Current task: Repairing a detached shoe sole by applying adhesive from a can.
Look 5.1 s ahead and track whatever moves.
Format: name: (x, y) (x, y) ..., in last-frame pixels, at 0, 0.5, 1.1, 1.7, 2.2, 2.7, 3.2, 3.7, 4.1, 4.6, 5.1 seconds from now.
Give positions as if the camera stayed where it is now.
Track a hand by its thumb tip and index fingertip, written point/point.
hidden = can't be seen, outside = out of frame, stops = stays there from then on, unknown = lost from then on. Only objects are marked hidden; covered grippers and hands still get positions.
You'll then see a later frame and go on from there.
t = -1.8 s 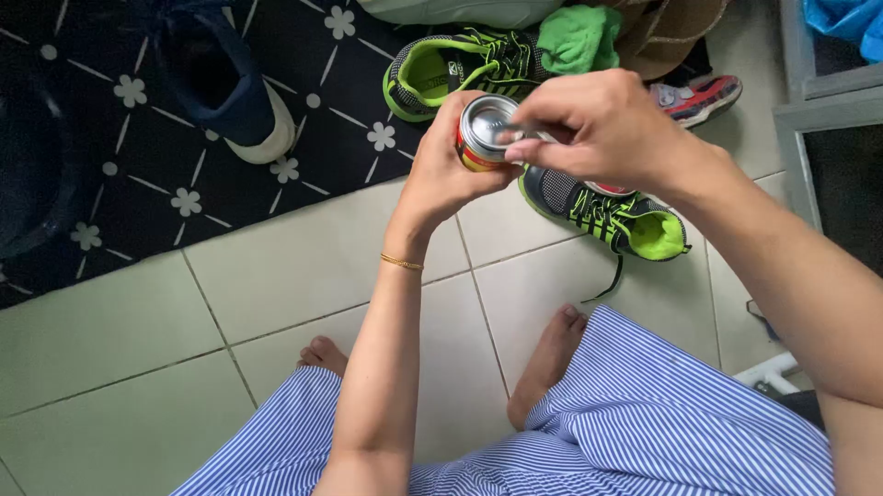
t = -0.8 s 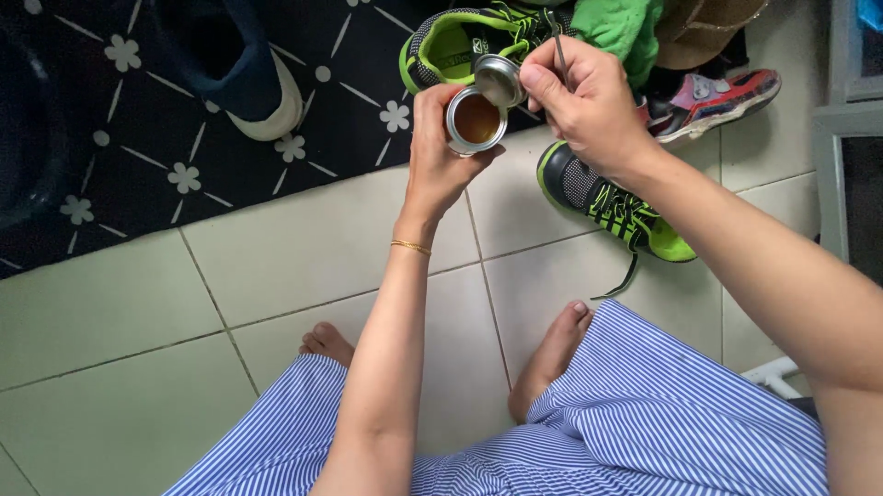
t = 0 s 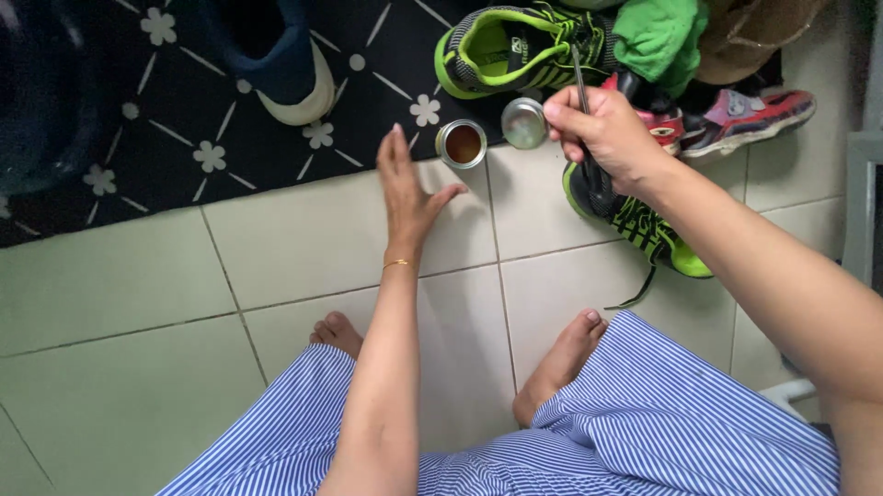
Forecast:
small adhesive can: (461, 143) (461, 143) (461, 143) (462, 137) (431, 136) (429, 114) (423, 135) (421, 145) (417, 147) (416, 150) (413, 143)
round metal can lid: (524, 123) (514, 176) (511, 185) stops
black-handled scissors: (589, 138) (551, 186) (542, 178) (420, 265) stops
navy sneaker with loose white sole: (269, 50) (275, 50) (283, 75) (278, 126) (270, 146) (303, 157) (304, 162) (301, 171) (299, 175) (296, 178) (270, 186)
left hand: (464, 189)/(395, 126) (310, 56)/(266, 65) (274, 69)/(241, 108) (314, 114)/(275, 149) (310, 129)/(292, 158) (354, 136)/(312, 158) (355, 152)/(315, 177) (360, 162)/(326, 181) (358, 164)/(325, 185) (356, 164)/(327, 184) (329, 157)/(313, 167)
right hand: (549, 108)/(552, 121) (515, 174)/(523, 179) (539, 161)/(543, 141) (453, 171)/(468, 110) (426, 161)/(430, 104) (428, 139)/(425, 82) (430, 154)/(416, 106) (432, 167)/(409, 118) (431, 169)/(404, 120) (425, 173)/(403, 126) (417, 174)/(405, 119)

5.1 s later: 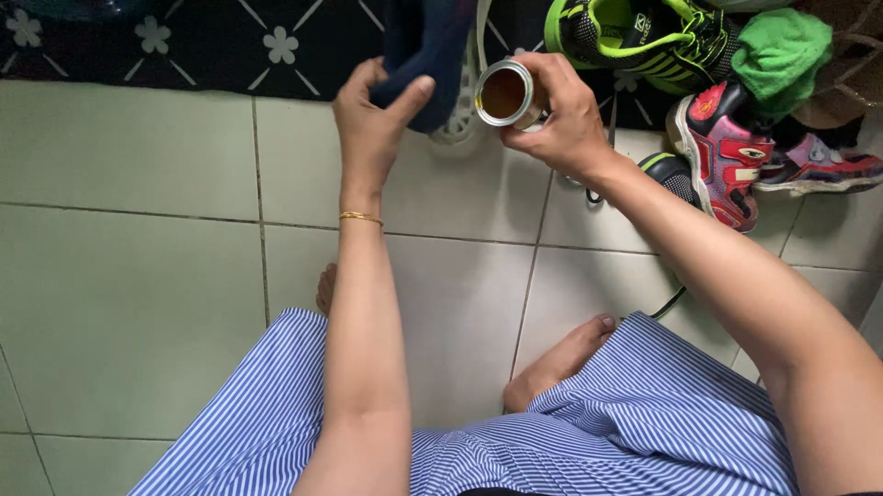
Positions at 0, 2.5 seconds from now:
navy sneaker with loose white sole: (430, 62) (477, 49)
left hand: (428, 79)/(403, 87) (420, 46)/(470, 43)

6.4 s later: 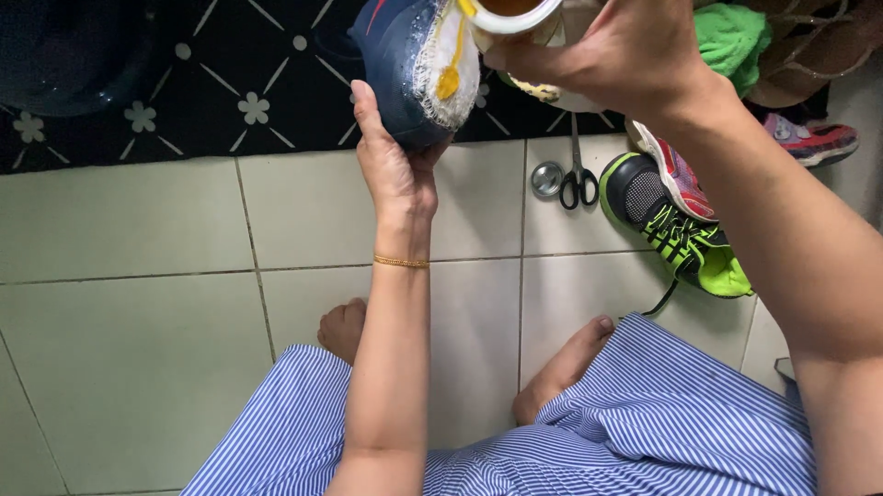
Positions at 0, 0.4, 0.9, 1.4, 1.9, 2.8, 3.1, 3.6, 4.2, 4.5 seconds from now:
small adhesive can: hidden hidden hidden (572, 8) (485, 130) (482, 113) stops
navy sneaker with loose white sole: (421, 66) (427, 62) (437, 61) (424, 60) (324, 62) (384, 51) (400, 53) (395, 39) (437, 4) outside
left hand: (355, 88)/(400, 76) (356, 88)/(399, 79) (369, 72)/(420, 73) (347, 82)/(392, 72) (247, 105)/(283, 78) (299, 94)/(341, 70) (318, 94)/(366, 64) (313, 103)/(359, 61) (326, 72)/(394, 17) (397, 13)/outside

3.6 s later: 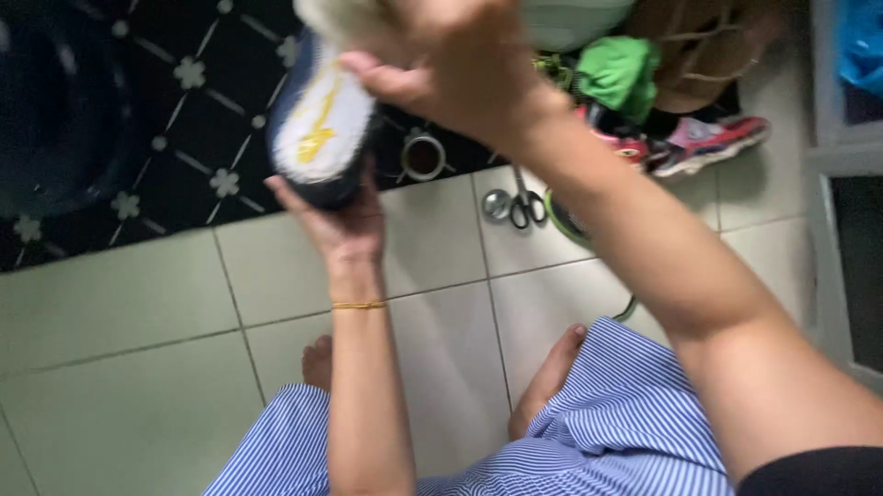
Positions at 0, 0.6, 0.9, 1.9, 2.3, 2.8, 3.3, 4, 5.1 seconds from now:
navy sneaker with loose white sole: (324, 117) (344, 90) (392, 73) (577, 100) (533, 85) (438, 100) (392, 112) (412, 109) (425, 117)
left hand: (269, 177)/(308, 135) (270, 152)/(328, 98) (316, 100)/(374, 72) (485, 110)/(516, 77) (468, 113)/(486, 72) (371, 127)/(392, 68) (343, 149)/(370, 107) (372, 134)/(405, 105) (403, 130)/(434, 113)
right hand: (354, 61)/(380, 10) (383, 36)/outside (424, 17)/outside (721, 97)/outside (670, 116)/(764, 19) (532, 110)/(580, 20) (491, 130)/(499, 45) (506, 133)/(524, 59) (508, 181)/(526, 120)

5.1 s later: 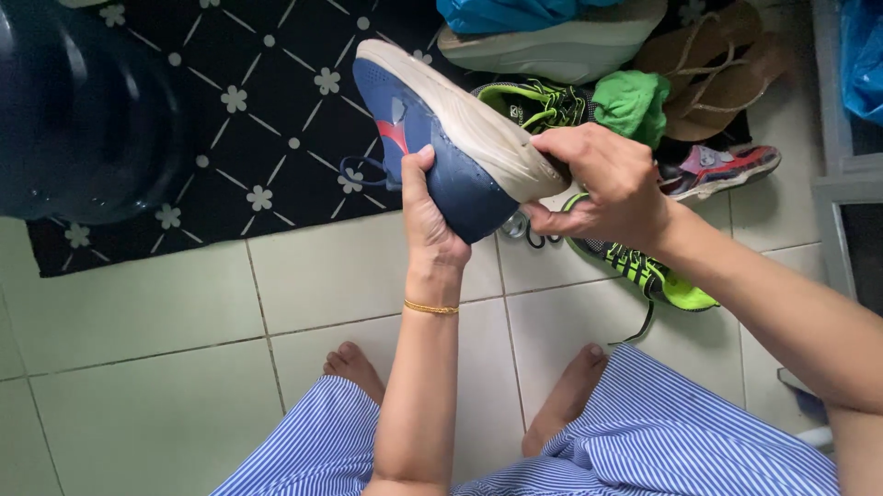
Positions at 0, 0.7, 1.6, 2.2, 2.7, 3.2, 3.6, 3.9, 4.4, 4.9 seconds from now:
small adhesive can: (448, 178) (448, 178) (448, 178) (448, 178) (448, 178) (448, 178) (448, 178) (447, 173) (404, 213) (397, 215)
navy sneaker with loose white sole: (448, 138) (465, 127) (461, 118) (409, 87) (291, 132) (328, 153) (330, 150) (336, 153) (344, 161) (349, 163)
left hand: (427, 149)/(455, 134) (423, 138)/(450, 123) (421, 131)/(453, 117) (392, 96)/(364, 54) (315, 139)/(195, 74) (356, 236)/(335, 210) (352, 212)/(330, 191) (340, 193)/(325, 169) (347, 187)/(330, 156) (358, 195)/(336, 163)
right hand: (524, 196)/(541, 141) (563, 168)/(584, 103) (557, 172)/(584, 108) (499, 178)/(507, 112) (361, 178)/(332, 160) (396, 209)/(383, 213) (441, 207)/(479, 167) (433, 195)/(465, 163) (409, 232)/(421, 191) (408, 235)/(412, 195)

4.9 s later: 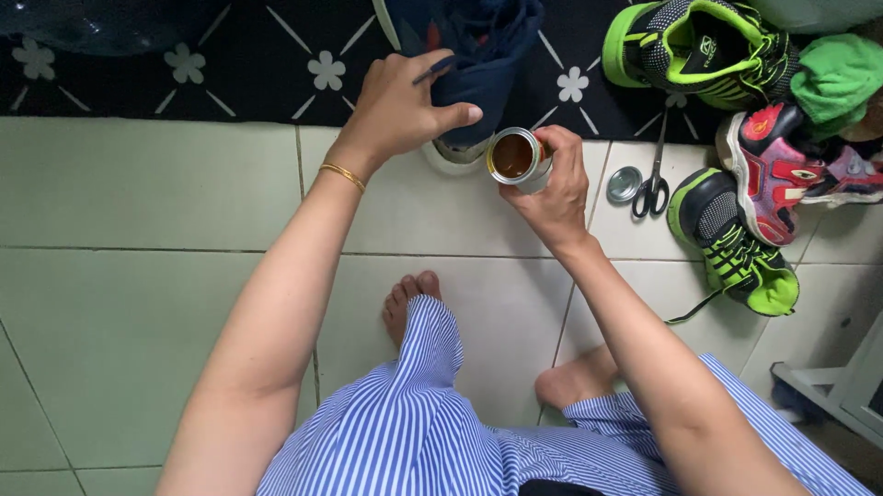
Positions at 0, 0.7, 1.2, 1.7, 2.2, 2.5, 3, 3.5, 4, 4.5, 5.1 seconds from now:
right hand: (504, 178)/(538, 134) (503, 181)/(534, 137) (504, 180)/(533, 136) (504, 179)/(533, 135) (506, 177)/(535, 133) (506, 181)/(535, 134) (503, 181)/(534, 137) (506, 163)/(544, 121) (507, 177)/(541, 132) (503, 185)/(533, 139) (491, 190)/(520, 145)

